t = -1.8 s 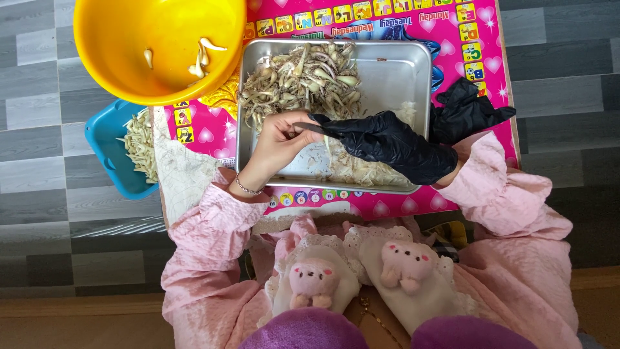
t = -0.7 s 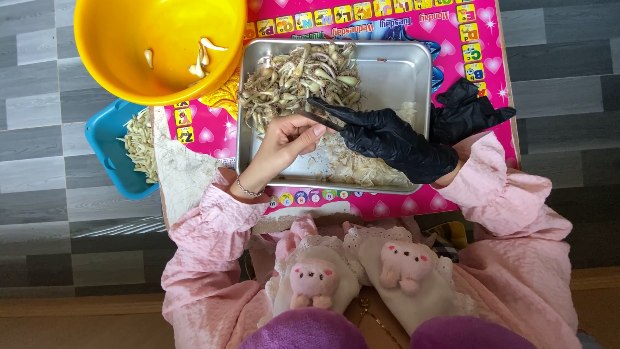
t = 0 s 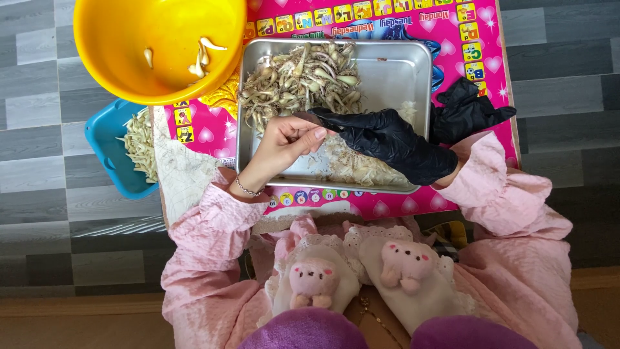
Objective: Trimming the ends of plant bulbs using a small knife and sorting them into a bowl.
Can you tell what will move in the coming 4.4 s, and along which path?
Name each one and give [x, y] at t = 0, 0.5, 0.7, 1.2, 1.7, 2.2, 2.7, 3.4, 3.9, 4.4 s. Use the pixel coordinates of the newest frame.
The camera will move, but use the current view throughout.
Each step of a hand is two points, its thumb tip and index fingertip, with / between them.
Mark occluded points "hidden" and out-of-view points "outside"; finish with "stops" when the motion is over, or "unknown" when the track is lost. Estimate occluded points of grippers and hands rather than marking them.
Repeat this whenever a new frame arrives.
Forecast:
small knife: [321, 121] [324, 100] [324, 110] [315, 123] [314, 124] [312, 121] [314, 116] [313, 124] [322, 102] [319, 114]
small pale plant bulb: [325, 132] [325, 124] [319, 116] [321, 116] [321, 118] hidden hidden [322, 118] [322, 117] [323, 124]
left hand: [323, 131]/[330, 136] [325, 135]/[328, 125] [320, 126]/[324, 120] [313, 135]/[312, 137] [314, 132]/[311, 138] [316, 132]/[314, 139] [322, 131]/[322, 135] [318, 129]/[316, 134] [322, 125]/[324, 127] [323, 125]/[327, 126]
right hand: [345, 132]/[333, 106] [348, 132]/[336, 106] [342, 126]/[331, 99] [338, 130]/[327, 105] [339, 129]/[329, 104] [339, 129]/[329, 104] [341, 126]/[331, 101] [339, 126]/[331, 102] [345, 121]/[337, 96] [343, 118]/[336, 94]

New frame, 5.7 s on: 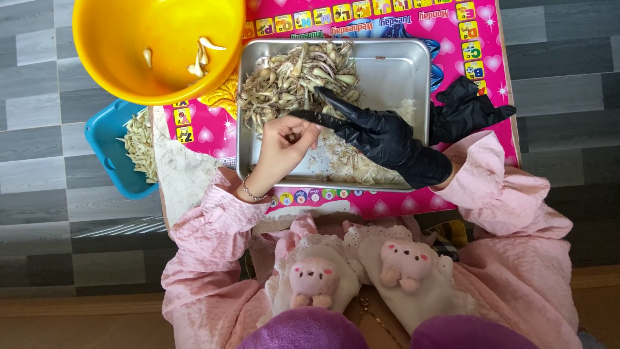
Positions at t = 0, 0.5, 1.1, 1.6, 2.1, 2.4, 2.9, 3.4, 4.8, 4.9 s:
small knife: [319, 118] [319, 110] [324, 106] [319, 114] [317, 111] [315, 110] [314, 112] [312, 113] [325, 88] [325, 88]
small pale plant bulb: [319, 124] [325, 120] [323, 116] [320, 121] [323, 121] [324, 122] hidden hidden [170, 56] [170, 56]
left hand: [320, 125]/[321, 139] [324, 122]/[330, 123] [324, 120]/[333, 117] [320, 122]/[329, 121] [322, 124]/[331, 117] [325, 127]/[332, 118] [323, 133]/[326, 124] [324, 136]/[324, 132] [194, 39]/[171, 20] [207, 52]/[215, 37]
right hand: [343, 120]/[336, 96] [344, 116]/[339, 92] [348, 113]/[343, 89] [347, 110]/[342, 86] [345, 109]/[340, 86] [345, 109]/[340, 87] [342, 112]/[338, 91] [341, 117]/[337, 94] [368, 103]/[344, 94] [367, 105]/[346, 94]

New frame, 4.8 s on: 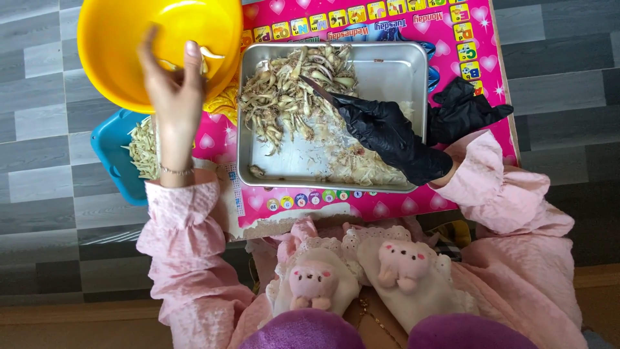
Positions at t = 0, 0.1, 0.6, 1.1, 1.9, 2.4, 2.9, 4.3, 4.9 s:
small knife: [321, 91] [321, 92] [323, 120] [321, 126] [363, 87] [332, 102] [314, 111] [322, 110] [327, 106]
small pale plant bulb: hidden hidden [324, 155] [324, 148] [332, 126] [323, 117] [318, 120] [317, 115] [319, 114]
left hand: [192, 47]/[169, 30] [204, 60]/[212, 45] [289, 103]/[312, 91] [293, 110]/[316, 89] [331, 130]/[336, 121] [323, 121]/[325, 114] [320, 120]/[323, 117] [318, 116]/[324, 109] [322, 122]/[321, 113]
right hand: [363, 105]/[340, 97] [362, 107]/[341, 97] [332, 148]/[329, 134] [332, 157]/[333, 143] [348, 114]/[347, 110] [340, 116]/[339, 113] [335, 117]/[335, 116] [332, 115]/[334, 119] [332, 115]/[334, 121]

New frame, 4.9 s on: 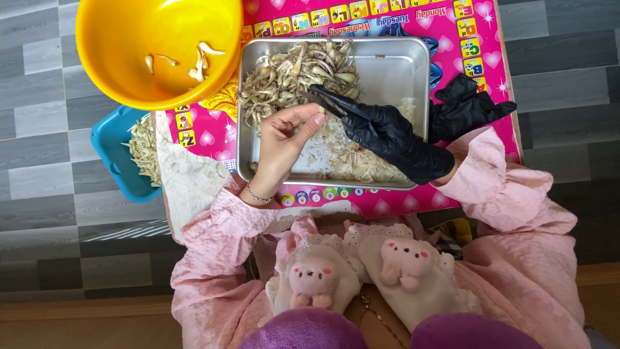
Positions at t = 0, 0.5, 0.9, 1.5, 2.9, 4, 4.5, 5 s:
small knife: [329, 103] [319, 119] [316, 118] [317, 116] [317, 114] [330, 96] [319, 114] [317, 112]
left hand: [324, 118]/[323, 110] [323, 120]/[324, 110] [324, 124]/[325, 115] [317, 117]/[317, 104] [314, 113]/[312, 92] [315, 112]/[309, 92] [318, 117]/[310, 102] [317, 119]/[310, 109]
right hand: [334, 112]/[336, 118] [331, 114]/[334, 122] [330, 114]/[335, 123] [329, 114]/[335, 125] [338, 118]/[352, 135] [352, 105]/[340, 111] [348, 110]/[330, 100] [351, 113]/[334, 108]

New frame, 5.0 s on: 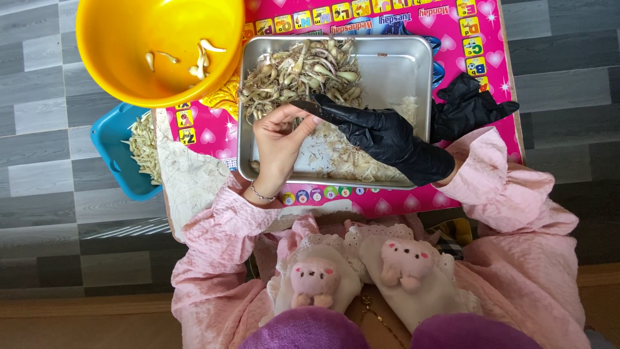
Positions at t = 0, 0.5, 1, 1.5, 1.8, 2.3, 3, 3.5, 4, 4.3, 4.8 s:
small knife: [319, 111] [322, 106] [329, 103] [322, 107] [336, 91] [320, 115] stops
small pale plant bulb: [316, 117] [313, 108] [313, 104] [311, 105] [302, 101] [315, 109] stops
left hand: [319, 118]/[312, 107] [313, 107]/[311, 91] [309, 105]/[310, 88] [306, 105]/[308, 90] [297, 103]/[299, 87] [315, 110]/[317, 95] stops
right hand: [353, 112]/[336, 107] [346, 121]/[333, 117] [350, 118]/[336, 104] [345, 120]/[333, 115] [357, 107]/[343, 91] [345, 129]/[331, 117] [340, 126]/[334, 130] [341, 124]/[330, 124] [342, 123]/[340, 136] [345, 126]/[333, 123] [346, 115]/[344, 132]

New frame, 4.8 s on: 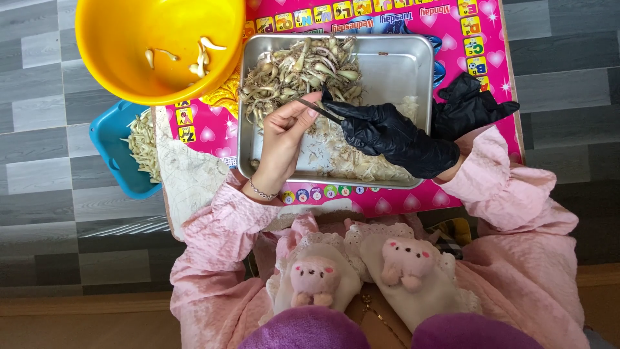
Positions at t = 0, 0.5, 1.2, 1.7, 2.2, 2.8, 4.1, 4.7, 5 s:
right hand: [347, 113]/[345, 130] [345, 112]/[340, 122] [351, 115]/[340, 119] [348, 117]/[331, 120] [341, 112]/[325, 121] [345, 113]/[332, 122] [349, 116]/[330, 108] stops

